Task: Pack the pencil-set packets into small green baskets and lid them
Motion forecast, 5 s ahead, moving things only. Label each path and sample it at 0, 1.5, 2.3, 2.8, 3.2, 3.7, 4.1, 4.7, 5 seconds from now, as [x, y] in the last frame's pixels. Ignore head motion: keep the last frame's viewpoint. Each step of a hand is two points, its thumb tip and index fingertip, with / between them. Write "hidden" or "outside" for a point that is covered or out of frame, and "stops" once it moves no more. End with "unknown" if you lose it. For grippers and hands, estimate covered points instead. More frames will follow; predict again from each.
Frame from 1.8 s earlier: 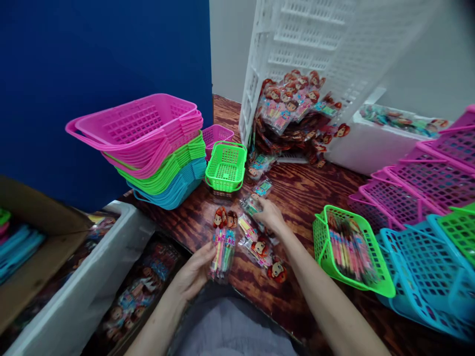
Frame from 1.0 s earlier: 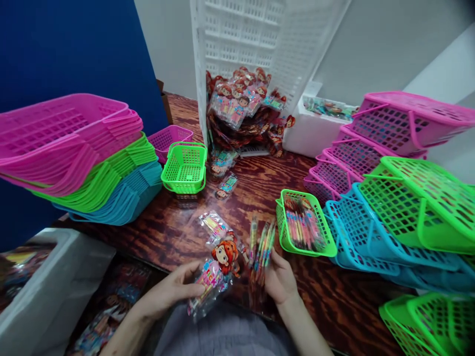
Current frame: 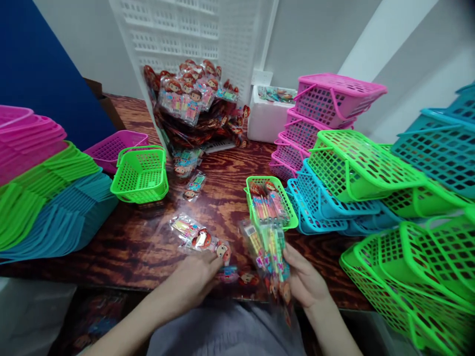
bunch of pencil-set packets: [272, 267] [247, 283] [245, 283] [280, 233] [268, 197] stops
pencil-set packet with red-haired girl: [225, 265] hidden hidden hidden [219, 251] stops
left hand: [216, 277]/[221, 274] [226, 286]/[226, 253] [228, 274]/[244, 254] [254, 216]/[254, 206] [271, 184]/[267, 184] [258, 181]/[250, 174] [254, 190]/[248, 175] [256, 192]/[254, 192] [256, 190]/[253, 181]
right hand: [281, 251]/[270, 240] [257, 275]/[249, 263] [249, 319]/[243, 261] [278, 225]/[271, 208] [271, 185]/[272, 178] [281, 193]/[274, 182] [272, 189]/[274, 177] [275, 181]/[275, 172] [279, 185]/[282, 176]

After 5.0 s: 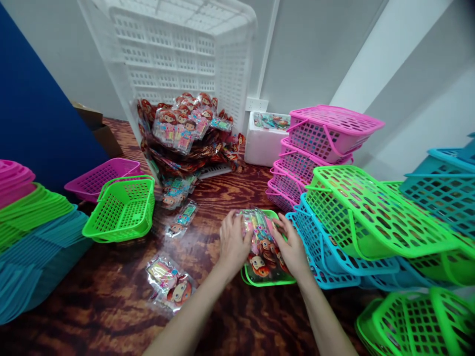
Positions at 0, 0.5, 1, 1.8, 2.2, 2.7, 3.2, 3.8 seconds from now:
bunch of pencil-set packets: [262, 243] [260, 245] [261, 244] [256, 242] [237, 258] [244, 262] [256, 263] [246, 258]
small green basket: [267, 253] [267, 253] [267, 253] [265, 248] [246, 266] stops
left hand: [249, 230]/[246, 219] [247, 221]/[248, 215] [247, 228]/[247, 213] [239, 241]/[242, 240] [224, 254]/[222, 240] [246, 241]/[248, 226] [255, 251]/[253, 231] [234, 270]/[244, 262]
right hand: [274, 227]/[278, 214] [273, 229]/[269, 222] [272, 230]/[266, 220] [260, 234]/[264, 220] [238, 252]/[246, 230] [250, 255]/[244, 238] [267, 257]/[260, 245] [258, 268]/[250, 255]

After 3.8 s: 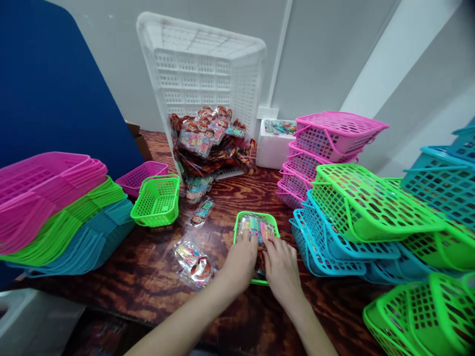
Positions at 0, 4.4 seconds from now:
right hand: [267, 251]/[261, 241] [292, 243]/[273, 237]

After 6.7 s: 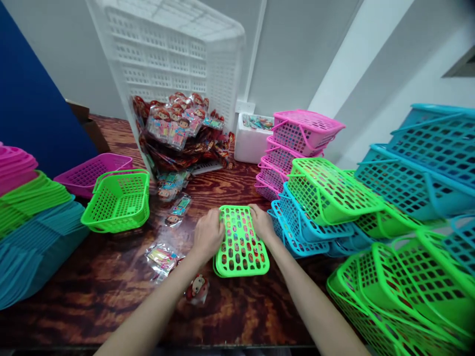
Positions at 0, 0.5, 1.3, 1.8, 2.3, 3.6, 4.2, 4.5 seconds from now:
small green basket: [240, 243] [240, 243] [243, 248] [241, 252] [240, 258] [237, 262] [233, 263] [234, 247]
green perforated lid: [241, 239] [240, 238] [243, 242] [242, 248] [241, 255] [238, 258] [234, 259] [235, 241]
left hand: [221, 220]/[223, 212] [220, 210]/[220, 213] [214, 226]/[226, 217] [212, 232]/[221, 226] [219, 230]/[222, 223] [233, 217]/[232, 221] [248, 225]/[241, 232] [239, 214]/[233, 222]
right hand: [252, 209]/[246, 208] [249, 207]/[248, 212] [232, 291]/[230, 255] [237, 291]/[229, 269] [271, 246]/[265, 250] [270, 243]/[264, 245] [259, 228]/[261, 239] [270, 246]/[268, 242]

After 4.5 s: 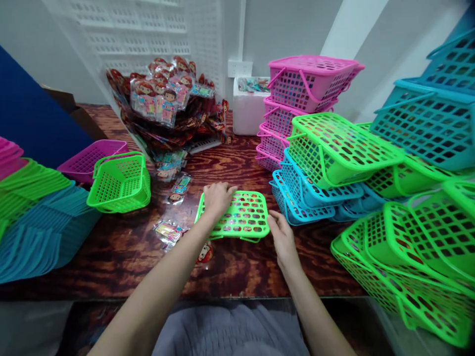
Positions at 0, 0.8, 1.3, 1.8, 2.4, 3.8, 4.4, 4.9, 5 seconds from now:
small green basket: [233, 219] [233, 217] [233, 218] [235, 217] [232, 219] [235, 218] [239, 218] [242, 216] [243, 217]
right hand: [268, 214]/[267, 212] [267, 222]/[269, 228] [263, 197]/[258, 199] [270, 204]/[267, 203] [254, 208]/[258, 220] [258, 220]/[255, 216] [219, 215]/[218, 198] [249, 193]/[245, 191] [249, 196]/[249, 189]

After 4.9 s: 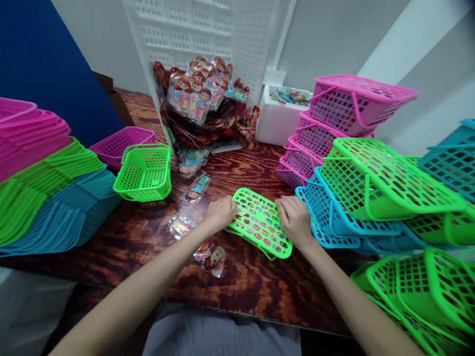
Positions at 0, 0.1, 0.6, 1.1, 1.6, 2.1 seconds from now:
small green basket: [258, 226] [258, 227] [260, 233] [259, 231] [261, 230] [258, 239]
green perforated lid: [259, 222] [259, 222] [260, 228] [260, 227] [262, 225] [258, 234]
left hand: [236, 201]/[237, 205] [241, 198]/[240, 199] [246, 192]/[240, 201] [252, 198]/[250, 202] [251, 200]/[249, 204] [257, 221]/[252, 220]
right hand: [275, 206]/[268, 203] [273, 209]/[272, 201] [268, 209]/[266, 206] [263, 201]/[262, 205] [257, 223]/[252, 210] [288, 246]/[302, 236]

